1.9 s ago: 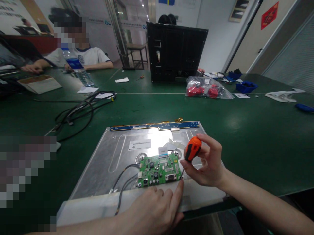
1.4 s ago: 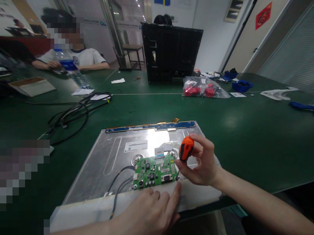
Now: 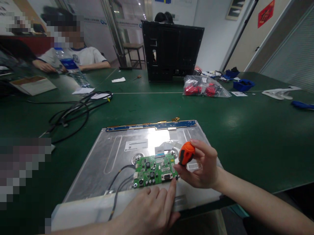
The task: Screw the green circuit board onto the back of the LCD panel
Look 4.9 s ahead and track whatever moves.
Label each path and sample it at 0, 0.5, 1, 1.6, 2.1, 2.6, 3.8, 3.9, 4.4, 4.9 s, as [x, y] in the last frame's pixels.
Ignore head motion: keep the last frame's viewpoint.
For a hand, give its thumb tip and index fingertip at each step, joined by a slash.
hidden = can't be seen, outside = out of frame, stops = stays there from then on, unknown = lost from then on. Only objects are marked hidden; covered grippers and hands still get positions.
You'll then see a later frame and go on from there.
right hand: [178, 166]/[193, 144] [177, 166]/[189, 142] [177, 167]/[192, 141] [180, 168]/[191, 145] [183, 170]/[192, 146] [184, 171]/[190, 145] [180, 169]/[191, 145] [178, 169]/[191, 144] [183, 169]/[192, 144] [183, 172]/[191, 147]

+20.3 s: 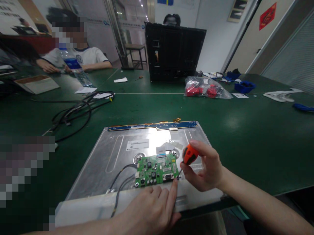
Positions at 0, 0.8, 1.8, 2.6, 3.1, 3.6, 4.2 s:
right hand: [186, 165]/[193, 142] [185, 166]/[188, 143] [182, 167]/[189, 144] [184, 167]/[189, 144] [178, 166]/[184, 140] [186, 167]/[184, 147] [186, 170]/[185, 143]

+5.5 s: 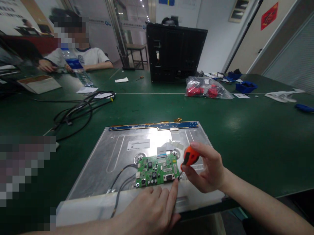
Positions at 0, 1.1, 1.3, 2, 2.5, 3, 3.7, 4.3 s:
right hand: [187, 167]/[192, 144] [187, 170]/[191, 142] [189, 167]/[191, 143] [189, 168]/[189, 144] [182, 170]/[191, 145] [184, 166]/[197, 142] [188, 164]/[197, 135] [182, 162]/[187, 139]

